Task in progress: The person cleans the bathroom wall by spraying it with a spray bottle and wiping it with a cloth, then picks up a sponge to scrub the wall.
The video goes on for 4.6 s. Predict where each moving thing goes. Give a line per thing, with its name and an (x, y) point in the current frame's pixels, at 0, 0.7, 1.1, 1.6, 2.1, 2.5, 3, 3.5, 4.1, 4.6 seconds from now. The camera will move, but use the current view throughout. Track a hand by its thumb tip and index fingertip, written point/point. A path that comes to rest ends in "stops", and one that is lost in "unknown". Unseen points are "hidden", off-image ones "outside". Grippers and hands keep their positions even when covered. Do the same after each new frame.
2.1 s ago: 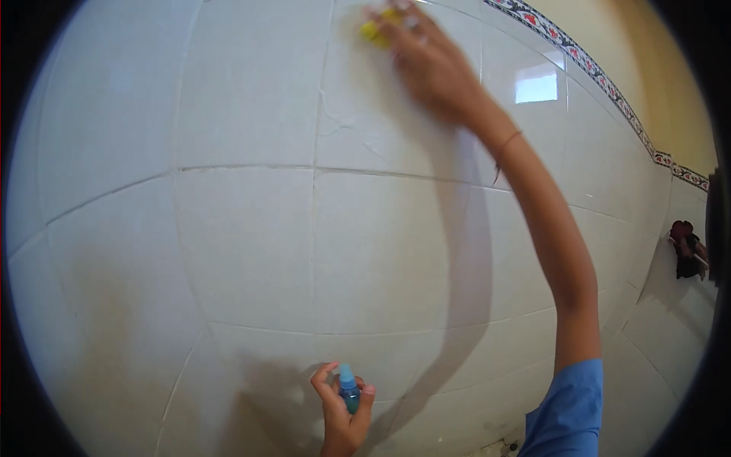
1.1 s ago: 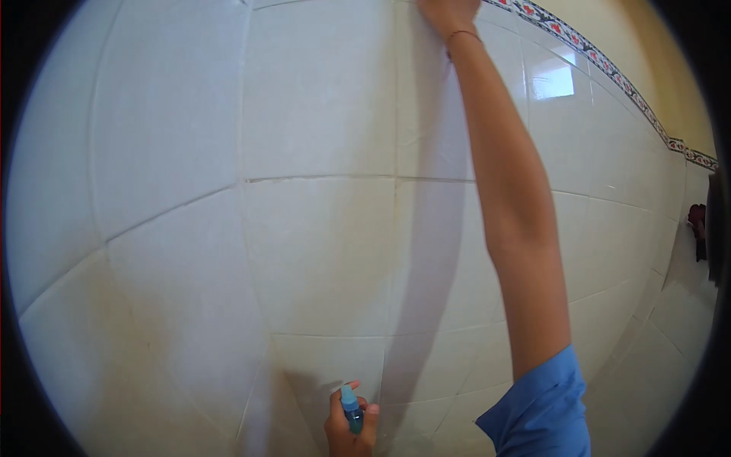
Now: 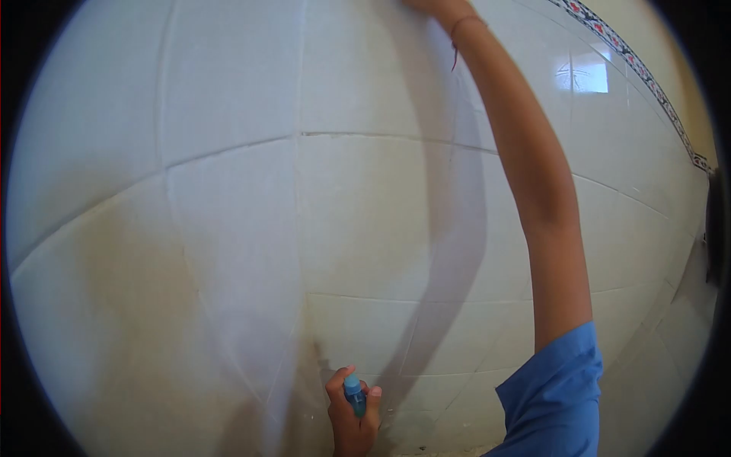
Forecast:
yellow sponge: hidden hidden hidden (340, 108) (447, 47) (461, 60) (479, 77) (496, 95) (502, 22) hidden
small blue spray bottle: (355, 398) (376, 400) (367, 403) (378, 402) (378, 402) (377, 403) (380, 400) (384, 401) stops
left hand: (375, 387)/(349, 365) (396, 396)/(374, 372) (387, 402)/(375, 379) (397, 399)/(382, 377) (396, 398)/(381, 377) (396, 399)/(380, 378) (398, 397)/(380, 375) stops
right hand: outside (406, 4)/outside (371, 38)/(357, 18) (364, 93)/(353, 83) (428, 55)/(424, 48) (448, 9)/(457, 9) (488, 37)/(482, 5) (525, 101)/(513, 71) (519, 32)/(516, 1) outside

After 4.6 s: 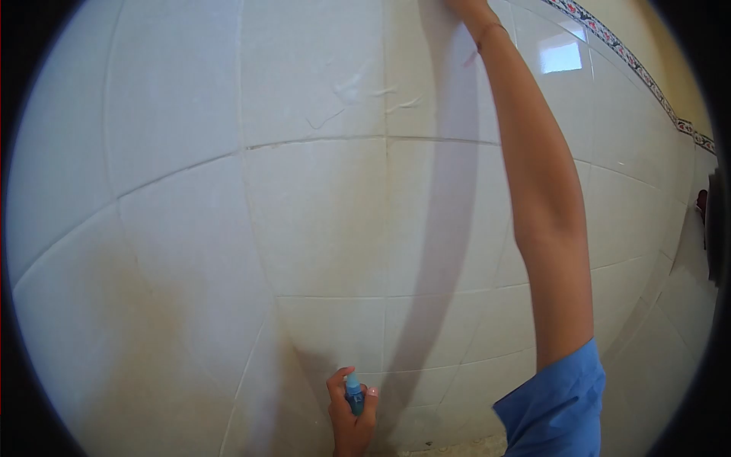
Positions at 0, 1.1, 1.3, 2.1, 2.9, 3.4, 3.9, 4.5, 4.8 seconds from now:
yellow sponge: hidden (269, 34) (246, 87) (360, 87) (248, 81) (422, 52) (373, 56) hidden hidden
small blue spray bottle: (355, 395) (353, 400) (346, 404) (343, 398) (342, 402) (346, 395) (365, 393) (362, 381) (374, 374)
left hand: (372, 389)/(350, 370) (370, 395)/(344, 374) (365, 397)/(340, 375) (364, 396)/(340, 372) (360, 396)/(337, 373) (362, 388)/(341, 366) (381, 387)/(361, 364) (374, 374)/(355, 353) (386, 368)/(369, 348)
right hand: outside (291, 40)/(271, 18) (286, 81)/(265, 70) (386, 90)/(378, 64) (270, 81)/(270, 70) (415, 59)/(421, 62) (389, 62)/(383, 33) (473, 13)/outside (346, 21)/(338, 1)

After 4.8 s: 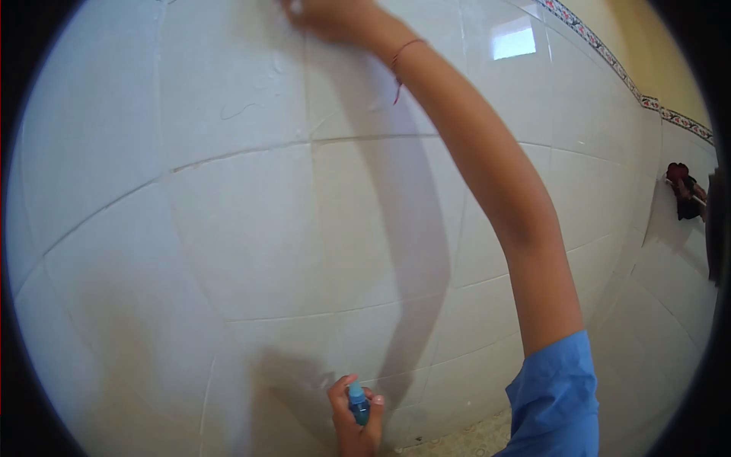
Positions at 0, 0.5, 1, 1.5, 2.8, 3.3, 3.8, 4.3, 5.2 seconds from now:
yellow sponge: hidden hidden (253, 34) (464, 110) (550, 60) (579, 51) hidden hidden outside
small blue spray bottle: (359, 404) (330, 413) (321, 422) (349, 406) (419, 363) (420, 351) (424, 340) (469, 329) (424, 363)
left hand: (371, 396)/(348, 376) (343, 404)/(318, 386) (338, 413)/(314, 395) (363, 397)/(342, 381) (434, 351)/(407, 336) (434, 340)/(409, 325) (438, 330)/(413, 317) (484, 322)/(463, 302) (441, 353)/(415, 336)
right hand: outside outside (279, 68)/(276, 58) (489, 117)/(486, 84) (543, 66)/(543, 51) (574, 67)/(576, 57) (541, 46)/(544, 37) (508, 13)/outside outside

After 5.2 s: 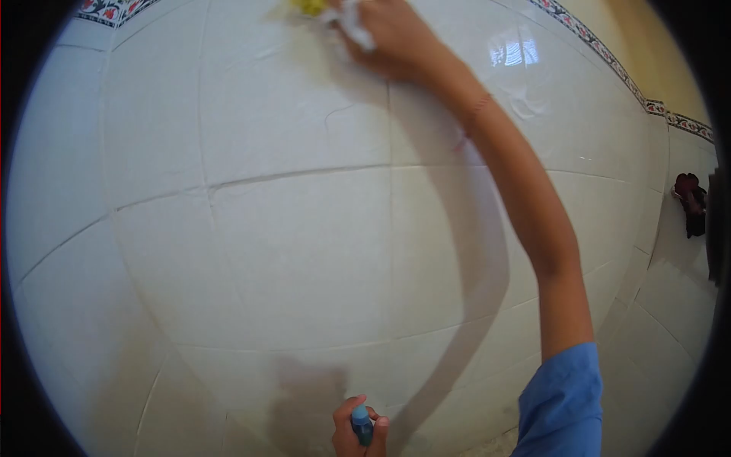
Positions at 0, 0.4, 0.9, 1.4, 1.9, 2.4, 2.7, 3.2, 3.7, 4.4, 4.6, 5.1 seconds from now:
yellow sponge: (311, 6) (321, 72) (508, 100) (563, 107) (569, 119) (584, 117) (592, 116) (579, 127) (605, 126) (572, 54) (588, 49) (555, 23)
small blue spray bottle: (362, 426) (355, 432) (361, 430) (392, 404) (399, 391) (396, 389) (394, 387) (392, 385) (400, 386) (410, 385) (412, 382) (421, 383)
left hand: (382, 418)/(356, 397) (371, 425)/(351, 406) (377, 425)/(362, 405) (407, 400)/(393, 381) (419, 381)/(390, 370) unknown
right hand: outside (358, 63)/(346, 27) (506, 125)/(507, 80) (546, 125)/(557, 89) (567, 136)/(575, 106) unknown

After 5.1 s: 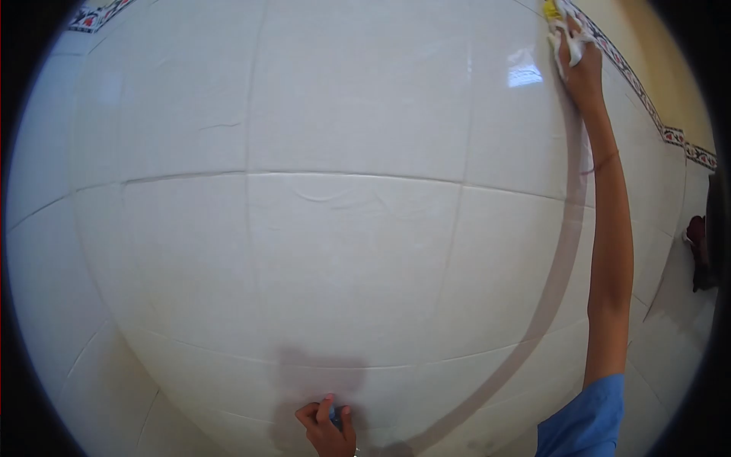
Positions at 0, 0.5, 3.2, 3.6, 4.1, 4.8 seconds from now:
yellow sponge: (552, 10) (524, 134) hidden hidden hidden (653, 168)
small blue spray bottle: (337, 418) (337, 425) hidden (377, 422) (405, 418) (441, 410)
left hand: (346, 408)/(323, 397) (348, 416)/(329, 404) (389, 410)/(357, 412) (391, 412)/(359, 414) (399, 415)/(370, 417) (457, 407)/(428, 409)
right hand: (556, 39)/(555, 17) (533, 148)/(529, 106) (627, 119)/(628, 105) (628, 124)/(632, 114) (633, 157)/(641, 144) (644, 176)/(649, 165)

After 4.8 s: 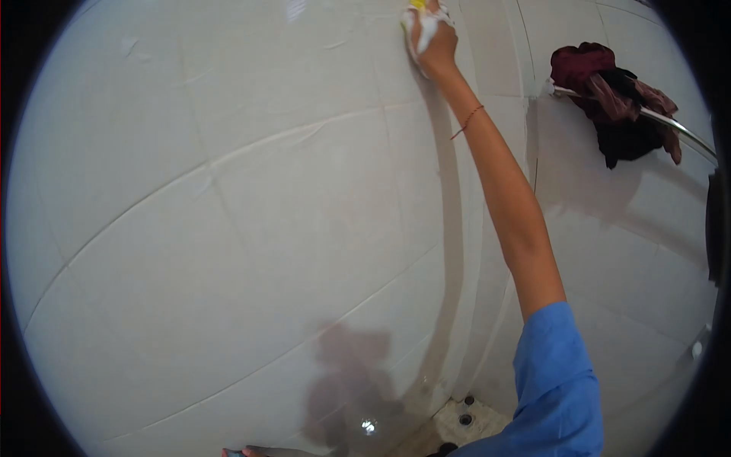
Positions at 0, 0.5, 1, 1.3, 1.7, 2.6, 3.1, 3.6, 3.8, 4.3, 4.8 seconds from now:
yellow sponge: (418, 7) (401, 34) hidden hidden hidden hidden hidden hidden hidden hidden (441, 5)
small blue spray bottle: (235, 454) (274, 435) (272, 432) (272, 433) (275, 432) (304, 428) (282, 446) (313, 447) (328, 443) hidden hidden
left hand: (246, 450)/(228, 452) (274, 419)/(251, 432) (276, 418)/(252, 431) (274, 419)/(252, 430) (282, 417)/(260, 426) (306, 418)/(293, 421) (290, 442)/(272, 427) (319, 442)/(305, 428) (340, 436)/(322, 421) (338, 399)/(313, 396) (342, 391)/(310, 398)
right hand: (400, 25)/(412, 8) (415, 16)/outside outside outside outside unknown

